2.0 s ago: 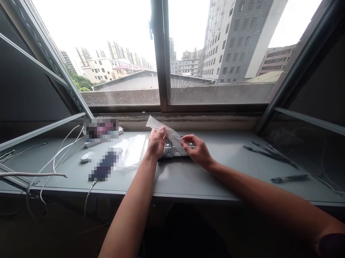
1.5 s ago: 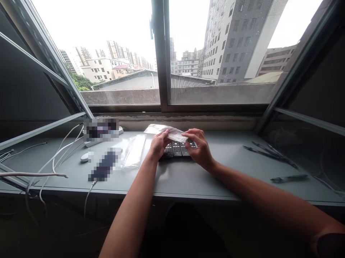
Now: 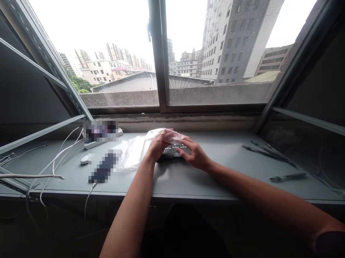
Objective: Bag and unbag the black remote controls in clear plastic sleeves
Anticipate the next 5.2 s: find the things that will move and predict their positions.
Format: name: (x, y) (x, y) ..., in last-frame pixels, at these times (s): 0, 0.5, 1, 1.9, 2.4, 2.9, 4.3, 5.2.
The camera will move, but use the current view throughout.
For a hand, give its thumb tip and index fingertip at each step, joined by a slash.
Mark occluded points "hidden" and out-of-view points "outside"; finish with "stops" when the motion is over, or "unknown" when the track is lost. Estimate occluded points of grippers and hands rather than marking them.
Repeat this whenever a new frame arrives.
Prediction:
clear plastic sleeve: (166, 134) (165, 134) (162, 134) (160, 140) (159, 133) (154, 133) (158, 136) (158, 135)
black remote control: hidden (189, 140) (189, 140) (189, 140) (189, 140) (190, 146) (189, 140) (186, 147)
left hand: (167, 130)/(172, 130) (166, 130)/(171, 130) (157, 129)/(163, 127) (142, 133)/(149, 129) (169, 131)/(171, 132) (145, 128)/(147, 128) (150, 127)/(152, 129) (150, 126)/(152, 129)
right hand: (178, 149)/(173, 139) (177, 151)/(172, 138) (176, 156)/(172, 139) (177, 155)/(172, 143) (181, 146)/(174, 142) (189, 145)/(187, 137) (190, 136)/(183, 139) (187, 137)/(180, 140)

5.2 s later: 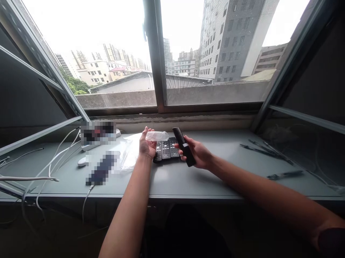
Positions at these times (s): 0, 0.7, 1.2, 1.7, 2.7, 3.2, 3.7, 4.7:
black remote control: (184, 147) (184, 143) (184, 144) (186, 143) (189, 146) (180, 140) (176, 141) (178, 138)
right hand: (185, 137)/(178, 140) (187, 136)/(182, 137) (186, 137)/(177, 139) (186, 136)/(181, 136) (188, 135)/(182, 137) (181, 142)/(178, 137) (176, 152)/(174, 145) (177, 147)/(174, 145)

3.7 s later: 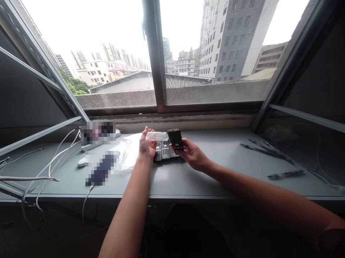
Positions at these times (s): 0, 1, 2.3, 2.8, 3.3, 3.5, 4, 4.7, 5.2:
clear plastic sleeve: (156, 136) (156, 136) (153, 135) (149, 136) (149, 132) (151, 130) (149, 129) (152, 132) (162, 130)
black remote control: (176, 140) (178, 138) (176, 136) (174, 139) (169, 139) (165, 138) (161, 140) (161, 141) (168, 140)
left hand: (147, 127)/(149, 130) (147, 127)/(150, 130) (143, 130)/(144, 131) (140, 130)/(141, 132) (158, 128)/(159, 128) (163, 130)/(164, 130) (163, 130)/(162, 132) (154, 126)/(156, 125) (166, 131)/(171, 130)
right hand: (176, 152)/(173, 145) (177, 147)/(174, 145) (183, 139)/(181, 141) (186, 139)/(187, 145) (181, 141)/(176, 142) (177, 145)/(173, 142) (174, 150)/(176, 154) (172, 155)/(172, 146) (173, 151)/(174, 149)

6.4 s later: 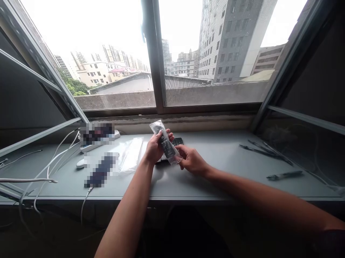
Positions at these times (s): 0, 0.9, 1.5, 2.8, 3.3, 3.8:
clear plastic sleeve: (165, 143) (169, 143) (171, 142) (170, 144) (169, 144) (173, 145)
left hand: (162, 131)/(165, 129) (165, 131)/(170, 133) (166, 132)/(170, 132) (168, 133)/(171, 132) (164, 130)/(165, 136) (172, 136)/(174, 141)
right hand: (173, 158)/(174, 158) (171, 158)/(177, 161) (175, 156)/(182, 160) (172, 153)/(170, 162) (170, 158)/(171, 165) (174, 161)/(176, 169)

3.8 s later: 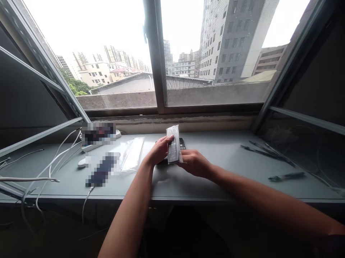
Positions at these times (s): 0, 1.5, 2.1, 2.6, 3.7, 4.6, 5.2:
clear plastic sleeve: (174, 145) (174, 139) (191, 138) (189, 146) stops
black remote control: (174, 145) (174, 140) (192, 140) (189, 147) stops
clear plastic sleeve: hidden hidden hidden (132, 154) (132, 150) (131, 150) (142, 125)
left hand: (173, 136)/(174, 141) (177, 142)/(180, 137) (155, 129)/(160, 129) (150, 129)/(157, 130) (152, 142)/(143, 143) (149, 144)/(137, 143) (152, 133)/(144, 122)
right hand: (175, 162)/(176, 169) (175, 151)/(177, 136) (194, 139)/(190, 138) (191, 150)/(191, 145) (191, 147)/(189, 146) stops

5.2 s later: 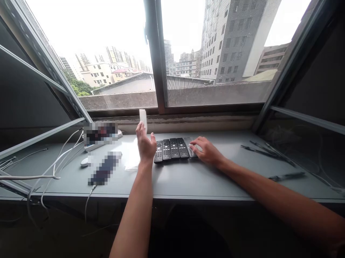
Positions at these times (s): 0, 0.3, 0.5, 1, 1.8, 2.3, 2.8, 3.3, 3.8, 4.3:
clear plastic sleeve: (143, 125) (165, 133) (171, 138) (162, 137) (159, 135) (161, 135) (161, 135) (163, 135) stops
left hand: (153, 133)/(145, 122) (163, 132)/(158, 125) (164, 133)/(160, 128) (166, 132)/(169, 130) (164, 132)/(165, 133) (163, 132)/(164, 133) (168, 133)/(165, 133) (174, 137)/(169, 134) (174, 137)/(172, 137) (174, 136)/(172, 137)
right hand: (191, 147)/(189, 146) (184, 150)/(183, 136) (177, 151)/(177, 141) (183, 143)/(175, 142) (183, 146)/(178, 140) (183, 147)/(177, 140) (183, 147)/(177, 140) (182, 147)/(177, 141) (181, 148)/(176, 142) (179, 154)/(173, 145)

